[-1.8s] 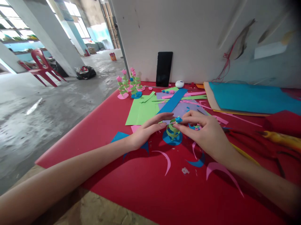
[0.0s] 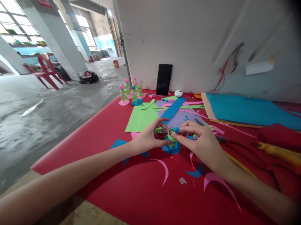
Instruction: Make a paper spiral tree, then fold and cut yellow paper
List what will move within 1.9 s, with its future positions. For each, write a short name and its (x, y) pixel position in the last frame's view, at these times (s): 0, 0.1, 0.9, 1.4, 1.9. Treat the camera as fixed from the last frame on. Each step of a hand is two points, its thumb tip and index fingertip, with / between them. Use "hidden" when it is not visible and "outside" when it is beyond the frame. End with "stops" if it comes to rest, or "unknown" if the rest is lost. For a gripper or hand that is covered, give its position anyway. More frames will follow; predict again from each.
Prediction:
left hand: (173, 143)/(171, 121) (174, 143)/(172, 120) (173, 145)/(175, 124) (173, 145)/(176, 125) (174, 146)/(175, 127)
right hand: (174, 133)/(174, 137) (175, 133)/(174, 136) (175, 133)/(174, 136) (174, 134)/(172, 133) (199, 130)/(195, 125)

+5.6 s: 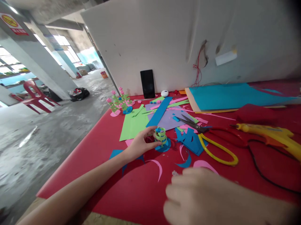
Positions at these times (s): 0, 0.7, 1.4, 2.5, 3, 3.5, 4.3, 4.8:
right hand: (174, 210)/(183, 221) (161, 132)/(160, 124) (162, 132)/(159, 127) unknown

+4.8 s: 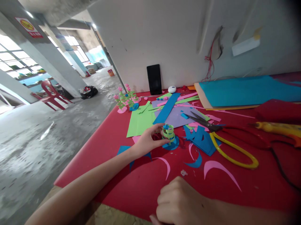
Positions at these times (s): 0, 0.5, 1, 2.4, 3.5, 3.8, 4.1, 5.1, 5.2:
right hand: (155, 215)/(173, 221) (156, 213)/(173, 219) (158, 212)/(173, 221) (158, 212)/(174, 219) (158, 213)/(173, 218) (158, 212)/(173, 219) (158, 212)/(174, 218) (185, 143)/(179, 145) (185, 143)/(180, 146)

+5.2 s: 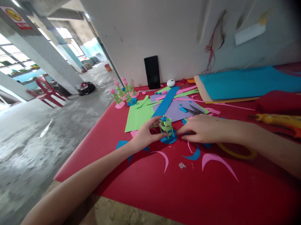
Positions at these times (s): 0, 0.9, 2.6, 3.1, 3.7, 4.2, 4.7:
blue crescent paper scrap: (196, 156) (196, 156) (196, 156) (196, 156) (196, 156) (191, 162) (191, 163)

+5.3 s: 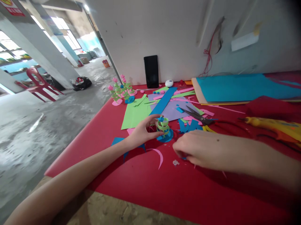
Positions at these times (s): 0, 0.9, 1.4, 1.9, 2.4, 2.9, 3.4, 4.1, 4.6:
blue crescent paper scrap: (184, 158) (186, 119) (184, 119) (179, 124) (179, 124) (179, 124) (179, 124) hidden hidden
large pink crescent paper scrap: (204, 156) (204, 156) (204, 156) (204, 156) (202, 154) (201, 156) (197, 146) (183, 123) (182, 126)
right hand: (192, 150)/(186, 156) (187, 118)/(184, 118) (189, 117)/(186, 118) (188, 119)/(191, 119) (208, 153)/(206, 150) (209, 147)/(207, 150) (199, 143)/(201, 143) (181, 122)/(178, 121) (181, 126)/(181, 125)

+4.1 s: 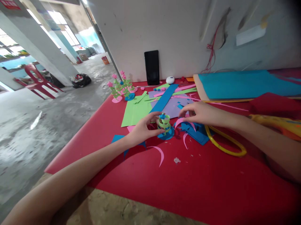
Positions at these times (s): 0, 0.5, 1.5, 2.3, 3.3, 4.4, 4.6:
large pink crescent paper scrap: (184, 120) (184, 123) (188, 117) (190, 111) (192, 114) (190, 116) (189, 116)
right hand: (183, 120)/(179, 119) (183, 124)/(182, 122) (187, 119)/(187, 118) (191, 115)/(191, 111) (190, 117)/(189, 114) (197, 116)/(193, 116) (194, 115)/(194, 116)

